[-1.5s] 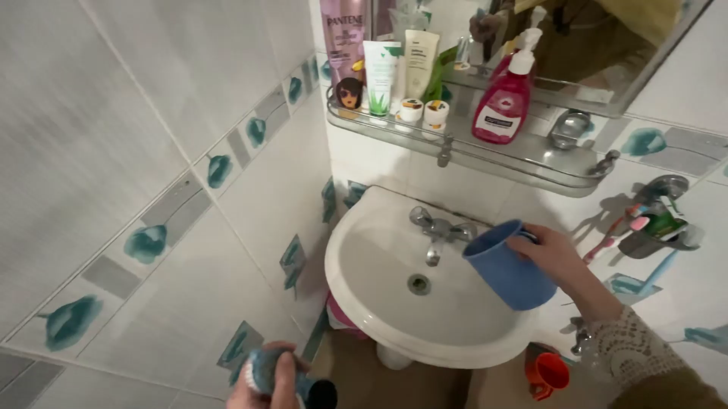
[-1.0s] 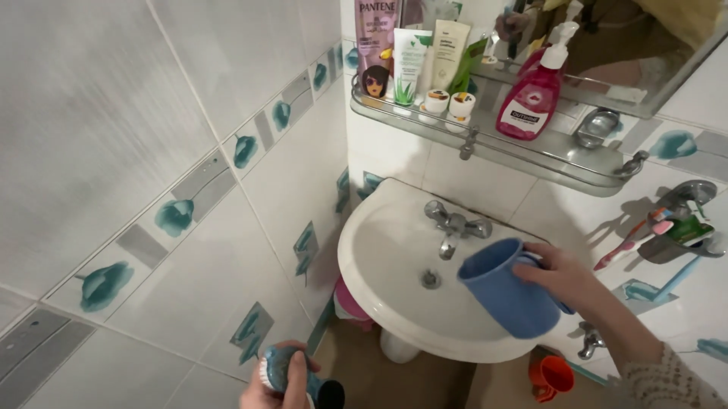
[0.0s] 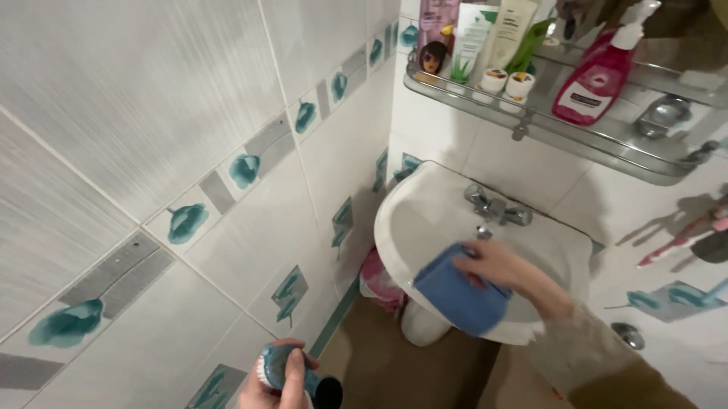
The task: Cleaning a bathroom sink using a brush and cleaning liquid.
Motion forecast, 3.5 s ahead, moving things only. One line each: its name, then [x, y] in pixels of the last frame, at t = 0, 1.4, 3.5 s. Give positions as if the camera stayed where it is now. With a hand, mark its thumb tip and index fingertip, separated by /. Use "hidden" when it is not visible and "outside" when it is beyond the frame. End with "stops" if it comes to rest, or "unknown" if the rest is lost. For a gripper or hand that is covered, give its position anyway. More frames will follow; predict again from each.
blue plastic mug: [461, 291] outside outside
blue-grey scrub brush: [298, 375] [324, 407] outside
left hand: [297, 353]/[299, 347] [320, 381]/[324, 374] outside
right hand: [456, 262]/[461, 268] outside outside

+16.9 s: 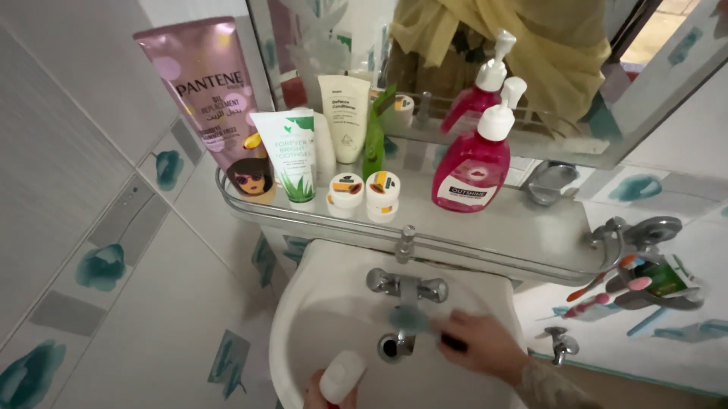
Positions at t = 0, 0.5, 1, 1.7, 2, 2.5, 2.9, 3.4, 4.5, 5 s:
blue-grey scrub brush: [423, 325] [419, 288] [422, 324] [420, 333] [410, 358] [427, 376] [406, 367] [424, 370] [416, 364] [419, 366]
right hand: [440, 343]/[429, 318] [427, 304]/[431, 291] [422, 348]/[431, 335] [436, 360]/[429, 336] [436, 373]/[421, 357] [445, 401]/[436, 381] [430, 373]/[420, 383] [440, 368]/[433, 380] [427, 365]/[423, 373] [428, 372]/[421, 377]

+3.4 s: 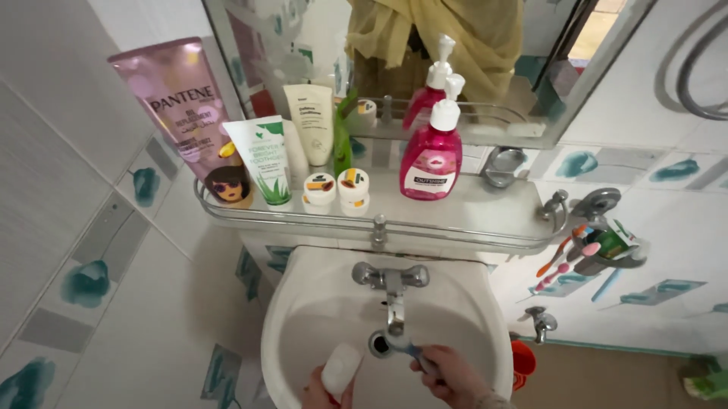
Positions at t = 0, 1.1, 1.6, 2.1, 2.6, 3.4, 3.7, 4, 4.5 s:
blue-grey scrub brush: [409, 348] [401, 342] [404, 344] [402, 345] [442, 340] [407, 264] [397, 260] [422, 299] [432, 292]
right hand: [424, 345]/[418, 356] [412, 342]/[408, 350] [412, 348]/[407, 353] [412, 340]/[406, 346] [446, 335]/[439, 330] [413, 284]/[414, 278] [416, 273]/[422, 270] [435, 317]/[432, 310] [424, 321]/[431, 299]

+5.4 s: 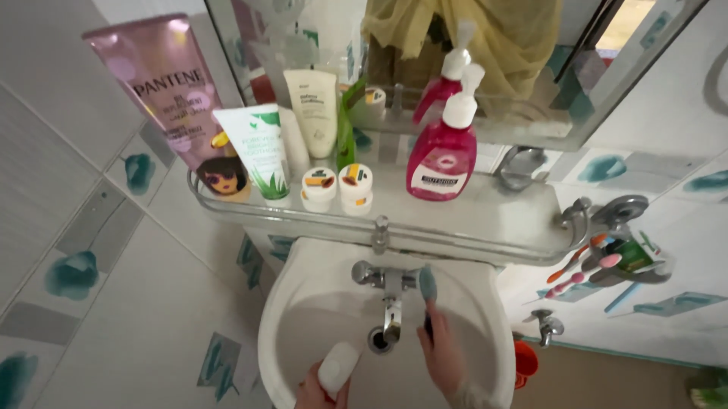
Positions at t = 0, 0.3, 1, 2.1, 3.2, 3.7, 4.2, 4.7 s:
blue-grey scrub brush: [429, 295] [429, 299] [440, 297] [409, 266] [421, 309] [425, 285] [450, 298] [431, 302]
right hand: [423, 327]/[433, 300] [421, 335]/[432, 307] [433, 326]/[443, 298] [420, 288]/[421, 276] [430, 316]/[418, 321] [443, 287]/[431, 292] [458, 315]/[452, 302] [452, 330]/[439, 299]

